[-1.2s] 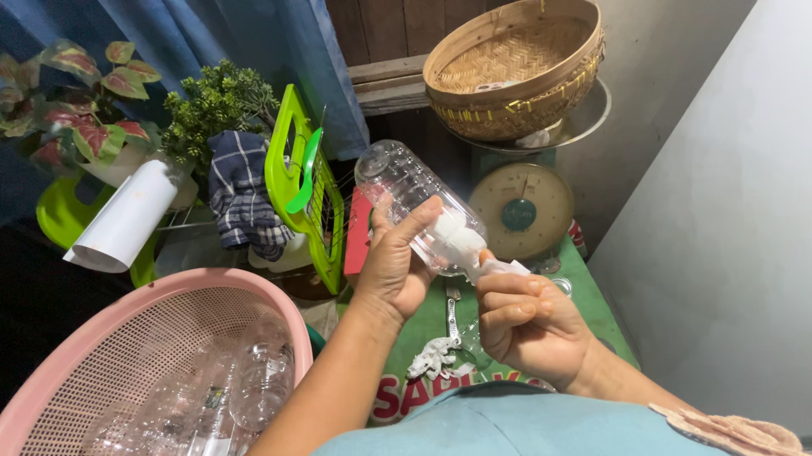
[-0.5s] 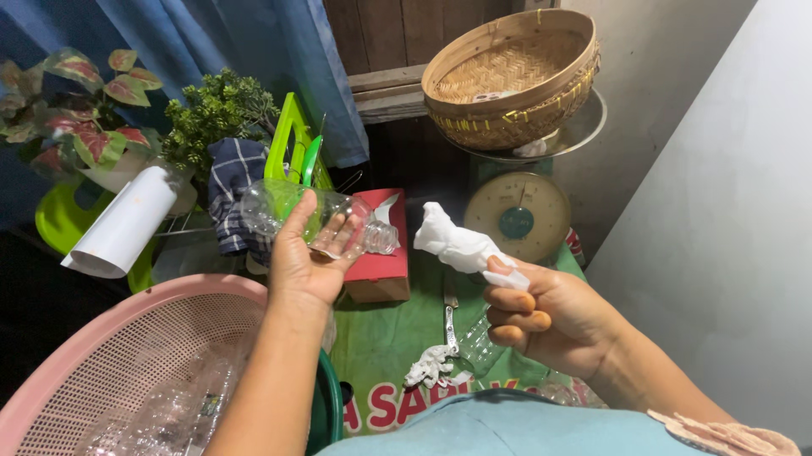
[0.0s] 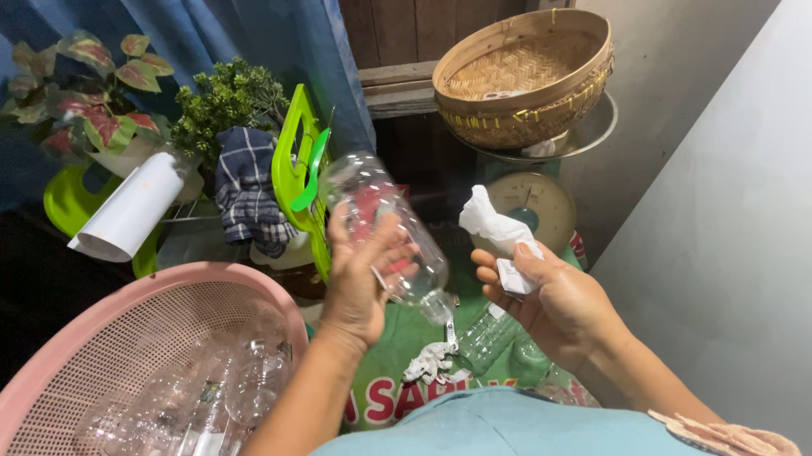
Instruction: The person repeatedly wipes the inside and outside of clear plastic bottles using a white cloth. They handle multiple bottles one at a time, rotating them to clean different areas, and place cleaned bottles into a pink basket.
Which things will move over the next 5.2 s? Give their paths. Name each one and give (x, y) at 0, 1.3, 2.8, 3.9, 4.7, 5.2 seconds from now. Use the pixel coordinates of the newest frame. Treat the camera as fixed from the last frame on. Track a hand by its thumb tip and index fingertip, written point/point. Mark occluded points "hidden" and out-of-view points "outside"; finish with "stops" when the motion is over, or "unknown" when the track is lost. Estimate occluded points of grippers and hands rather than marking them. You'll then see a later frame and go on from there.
white wiping cloth: (500, 233) (415, 275) (204, 374) (335, 295) (442, 282) (441, 290)
clear plastic bottle: (384, 234) (366, 270) hidden hidden hidden hidden
clear plastic bottle with green and yellow label: hidden hidden hidden (185, 279) (294, 211) (302, 211)
left hand: (386, 223)/(352, 203) (400, 328)/(328, 249) (169, 433)/(85, 389) (81, 251)/(144, 238) (192, 178)/(253, 166) (194, 183)/(250, 156)
right hand: (520, 247)/(494, 238) (421, 276)/(394, 260) (215, 378)/(207, 386) (362, 300)/(348, 298) (475, 276)/(449, 265) (467, 276)/(441, 267)

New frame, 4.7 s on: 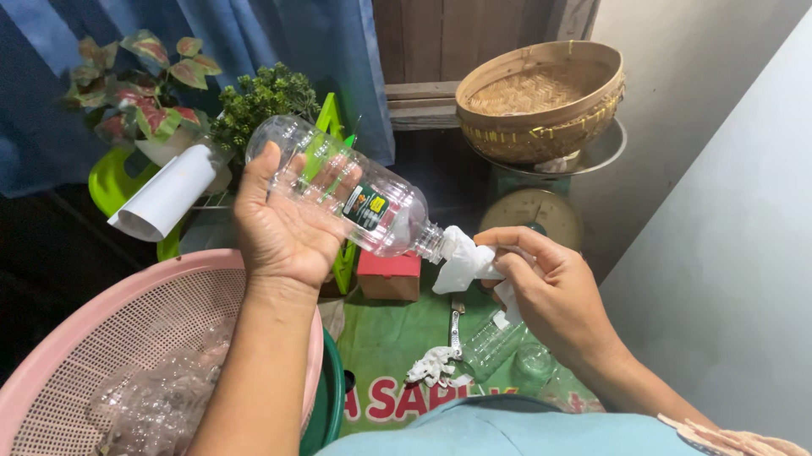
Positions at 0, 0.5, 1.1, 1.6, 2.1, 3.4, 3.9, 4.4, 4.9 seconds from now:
white wiping cloth: (469, 263) (468, 271) (478, 236) (486, 242) (500, 252) (489, 249) (480, 227) (454, 231) (452, 248)
clear plastic bottle with green and yellow label: (343, 190) (354, 188) (328, 207) (355, 207) (390, 211) (393, 197) (390, 202) (404, 199) (422, 196)
left hand: (269, 147)/(307, 150) (276, 149)/(311, 138) (251, 148)/(300, 176) (288, 148)/(325, 175) (334, 153)/(365, 186) (344, 139)/(365, 166) (334, 149)/(375, 181) (351, 137)/(384, 168) (406, 130)/(394, 151)
right hand: (501, 259)/(476, 249) (493, 258)/(468, 250) (511, 240)/(499, 232) (494, 239)/(486, 243) (501, 252)/(484, 250) (501, 247)/(498, 248) (517, 257)/(503, 238) (481, 281)/(471, 223) (465, 282)/(461, 289)

